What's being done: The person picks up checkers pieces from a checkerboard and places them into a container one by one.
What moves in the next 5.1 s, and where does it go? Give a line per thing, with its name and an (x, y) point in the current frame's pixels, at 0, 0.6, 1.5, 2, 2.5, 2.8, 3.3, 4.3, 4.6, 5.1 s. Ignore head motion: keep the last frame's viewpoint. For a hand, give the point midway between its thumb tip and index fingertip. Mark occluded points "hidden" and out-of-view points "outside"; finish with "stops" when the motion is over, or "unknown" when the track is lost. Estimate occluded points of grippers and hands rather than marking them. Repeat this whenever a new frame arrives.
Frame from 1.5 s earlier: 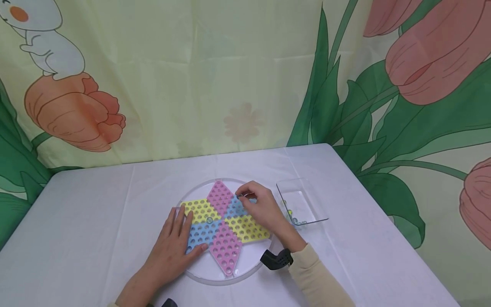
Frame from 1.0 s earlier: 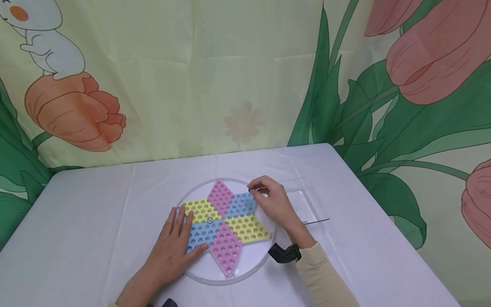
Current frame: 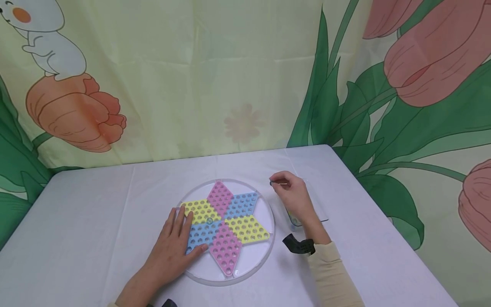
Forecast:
dark glass marble: (272, 183) (282, 183) (285, 197) hidden hidden hidden hidden hidden hidden hidden
right hand: (274, 182) (285, 180) (288, 195) (288, 198) (285, 187) (277, 184) (260, 189) (222, 212) (214, 216) (208, 223)

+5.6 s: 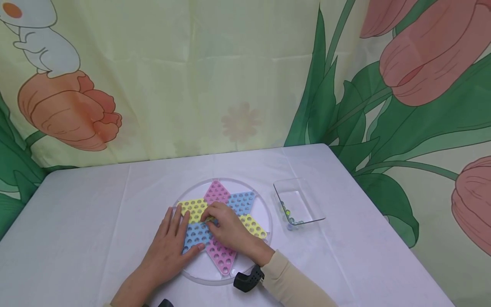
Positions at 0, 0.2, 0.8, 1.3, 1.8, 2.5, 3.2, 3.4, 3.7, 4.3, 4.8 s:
clear glass marble: (205, 220) (205, 219) (207, 215) (214, 208) (226, 197) (242, 187) (255, 181) (261, 179) (267, 179) (279, 177) (282, 181)
right hand: (205, 224) (205, 223) (209, 217) (217, 211) (228, 200) (244, 189) (258, 182) (264, 180) (270, 178) (282, 175) (285, 180)

